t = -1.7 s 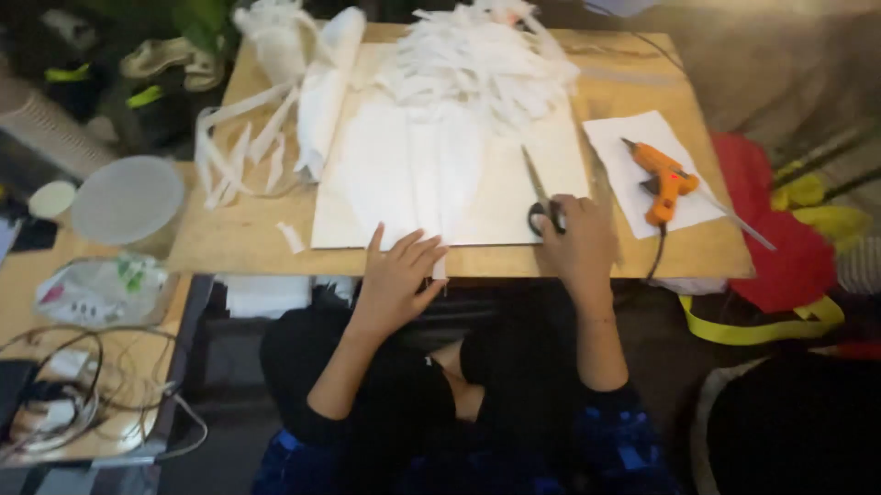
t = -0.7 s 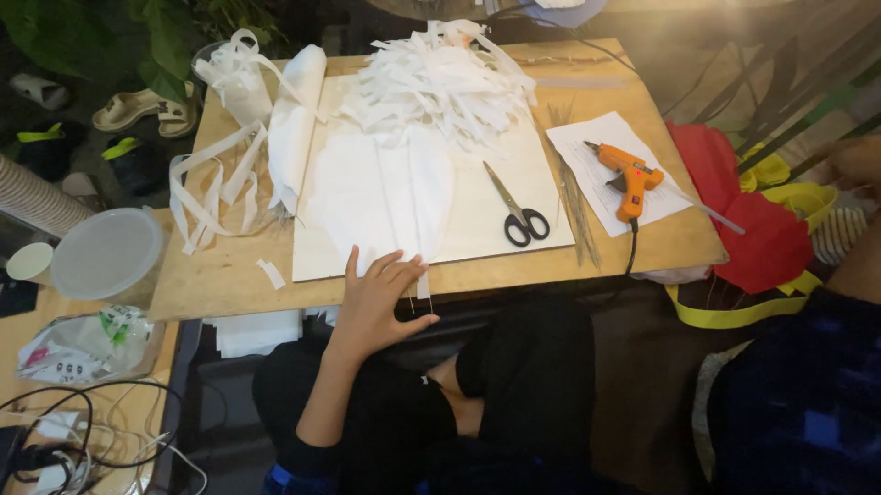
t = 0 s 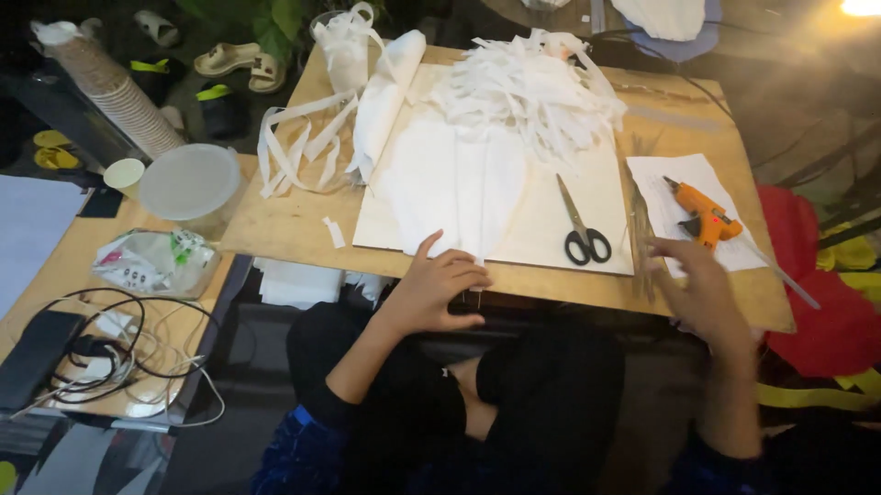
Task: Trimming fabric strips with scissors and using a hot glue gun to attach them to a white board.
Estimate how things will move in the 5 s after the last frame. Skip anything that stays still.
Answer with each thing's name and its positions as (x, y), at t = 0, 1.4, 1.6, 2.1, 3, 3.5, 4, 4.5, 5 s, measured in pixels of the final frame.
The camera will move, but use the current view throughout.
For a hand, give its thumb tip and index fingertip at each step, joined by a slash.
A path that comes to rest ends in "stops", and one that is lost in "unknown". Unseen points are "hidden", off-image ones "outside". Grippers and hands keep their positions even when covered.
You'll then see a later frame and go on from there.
black-handled scissors: (578, 227) (578, 227) (577, 223) (580, 228) (531, 254) stops
left hand: (487, 316)/(488, 284) (485, 237)/(486, 228) (485, 239)/(486, 230) (486, 235)/(488, 229) (486, 229)/(484, 227) stops
right hand: (654, 263)/(648, 239) (589, 252)/(599, 224) (575, 249)/(598, 223) (593, 255)/(591, 226) (558, 272)/(536, 248) (559, 266)/(536, 248) (557, 265)/(538, 248) (556, 268)/(535, 249) (557, 274)/(533, 254)

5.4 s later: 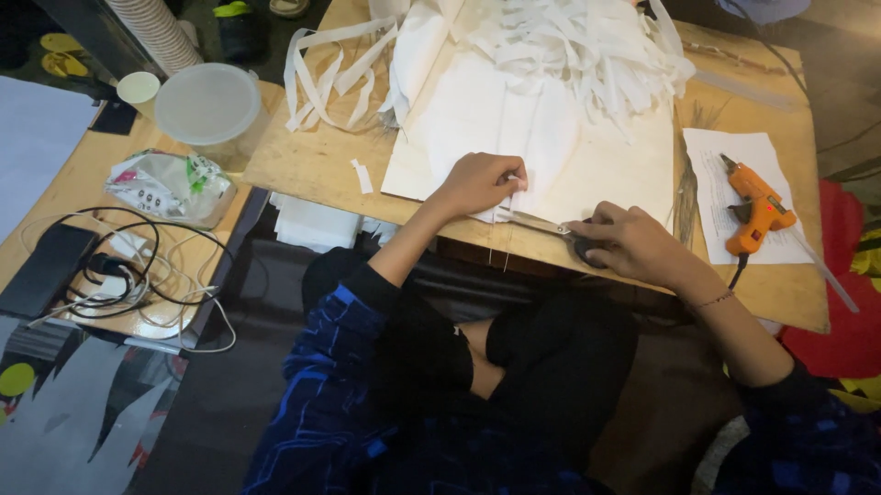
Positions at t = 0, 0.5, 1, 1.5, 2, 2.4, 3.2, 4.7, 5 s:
black-handled scissors: (562, 230) (556, 238) (633, 223) (631, 206) (626, 198) (606, 191) (611, 197) stops
left hand: (522, 190)/(520, 189) (521, 182)/(520, 184) (514, 181)/(510, 193) (495, 235)/(508, 230) (513, 230)/(507, 229) (506, 200)/(506, 199) (522, 187)/(516, 183) (518, 180)/(512, 177) (522, 180)/(514, 176)
right hand: (590, 253)/(569, 228) (585, 262)/(560, 238) (640, 260)/(634, 220) (635, 237)/(630, 204) (624, 218)/(643, 202) (604, 217)/(623, 203) (702, 364)/(710, 366) (752, 339)/(767, 333) (730, 354)/(764, 344)

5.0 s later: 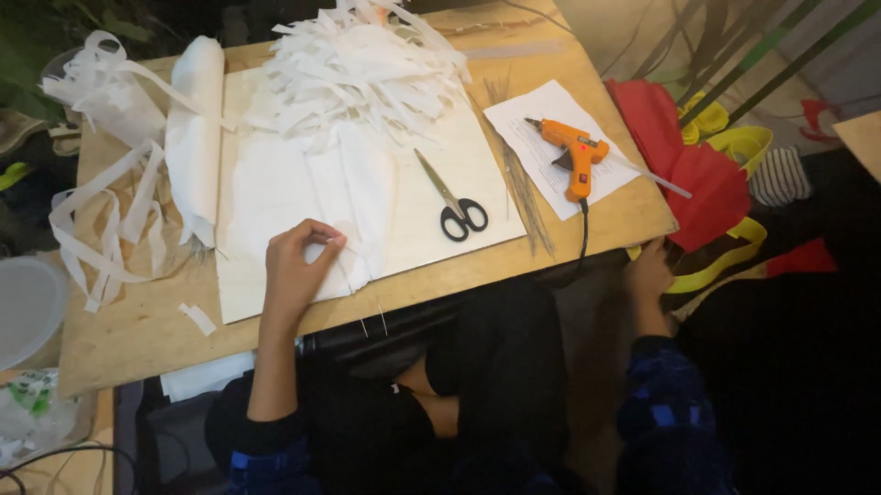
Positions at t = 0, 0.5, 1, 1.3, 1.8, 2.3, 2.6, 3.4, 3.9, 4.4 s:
left hand: (347, 240)/(338, 241) (350, 237)/(342, 238) (349, 236)/(341, 236) (325, 229)/(317, 229) (418, 316)/(409, 311) (354, 250)/(348, 219) (355, 252)/(348, 221) (354, 253)/(350, 223) (349, 255)/(341, 220) (340, 263)/(327, 228)
right hand: (637, 261)/(656, 238) (618, 286)/(641, 262) (624, 263)/(633, 265) (616, 278)/(632, 263) (425, 317)/(425, 296) (434, 166)/(416, 160) (375, 193)/(354, 196) (358, 163)/(339, 160) (349, 119)/(336, 114) (312, 135)/(294, 132)

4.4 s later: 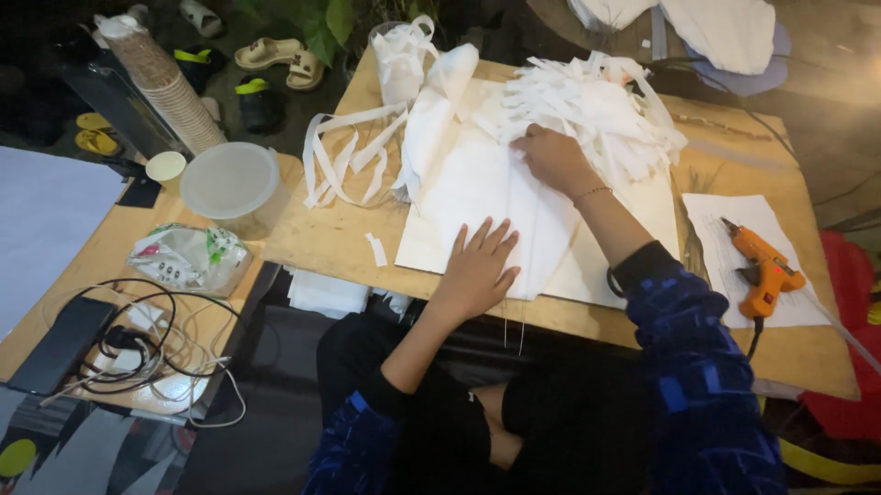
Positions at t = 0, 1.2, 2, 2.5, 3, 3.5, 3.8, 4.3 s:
left hand: (517, 269)/(516, 236) (478, 255)/(480, 227) (541, 261)/(542, 231) (533, 245)/(539, 218) stops
right hand: (528, 157)/(513, 148) (540, 158)/(522, 149) (646, 223)/(640, 206) (630, 235)/(624, 220) (674, 181)/(672, 160) (730, 216)/(710, 222) (689, 211)/(690, 206) (682, 255)/(696, 262)

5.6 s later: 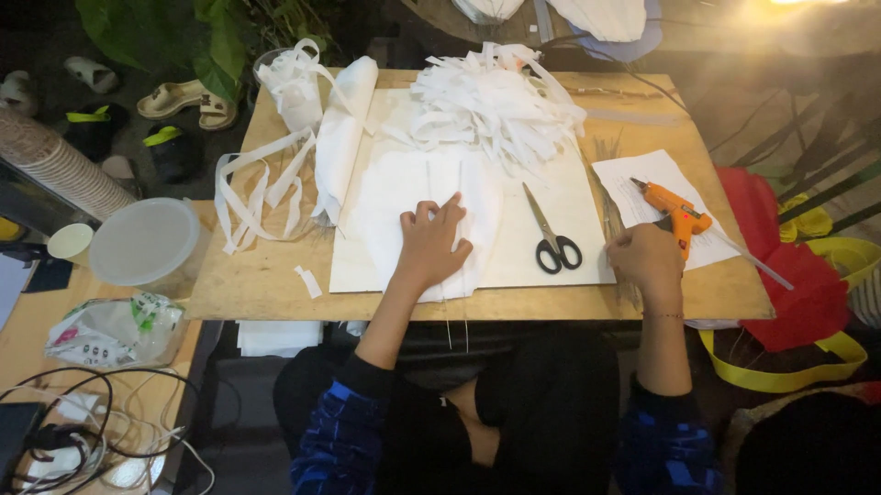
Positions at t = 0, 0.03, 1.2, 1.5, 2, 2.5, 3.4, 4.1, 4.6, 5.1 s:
thin metal wire: hidden hidden (587, 341) (580, 320) (538, 282) (564, 246) (586, 243) (612, 238) (576, 241) (567, 242)
left hand: (462, 244)/(462, 218) (462, 243)/(462, 218) (463, 243)/(458, 203) (492, 241)/(498, 221) (538, 278)/(541, 276) (543, 292)/(541, 285) (550, 311)/(557, 310) (548, 327)/(554, 335) (530, 315)/(530, 316) (521, 314)/(523, 316)
right hand: (611, 253)/(614, 252) (611, 254)/(613, 253) (593, 388)/(592, 392) (578, 377)/(584, 381) (539, 335)/(537, 337) (550, 251)/(552, 234) (571, 266)/(576, 257) (584, 265)/(590, 256) (556, 270)/(560, 255) (547, 261)/(549, 246)

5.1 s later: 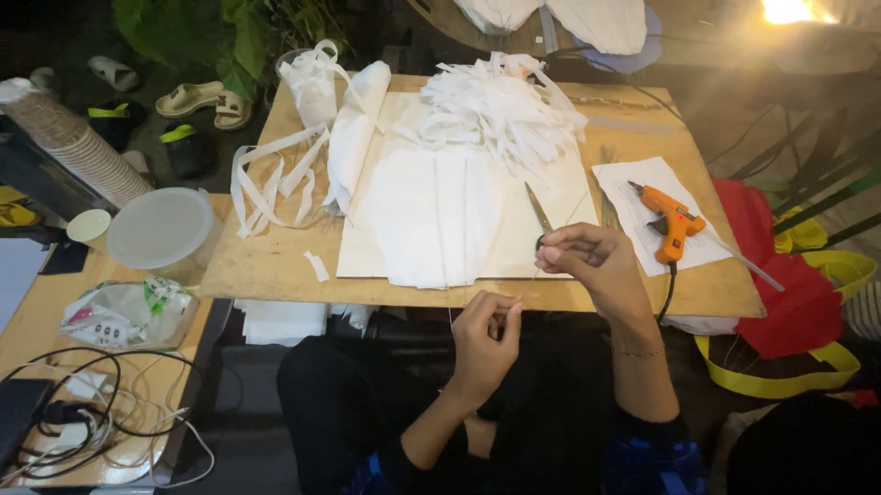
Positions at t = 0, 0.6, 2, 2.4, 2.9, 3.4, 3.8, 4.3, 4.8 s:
thin metal wire: (562, 234) (562, 229) (587, 227) (577, 231) (576, 236) (565, 227) (552, 215) (553, 202) (572, 180)
left hand: (517, 301)/(519, 303) (506, 299)/(505, 295) (520, 312)/(521, 315) (509, 317)/(515, 321) (514, 324)/(515, 324) (513, 317)/(515, 321) (501, 310)/(500, 321) (499, 310)/(500, 313) (503, 315)/(506, 313)
right hand: (543, 252)/(545, 239) (545, 243)/(541, 236) (597, 203)/(596, 201) (572, 233)/(574, 222) (570, 235)/(574, 227) (574, 206)/(577, 203) (561, 183)/(561, 181) (569, 162)/(574, 164) (591, 138)/(598, 141)

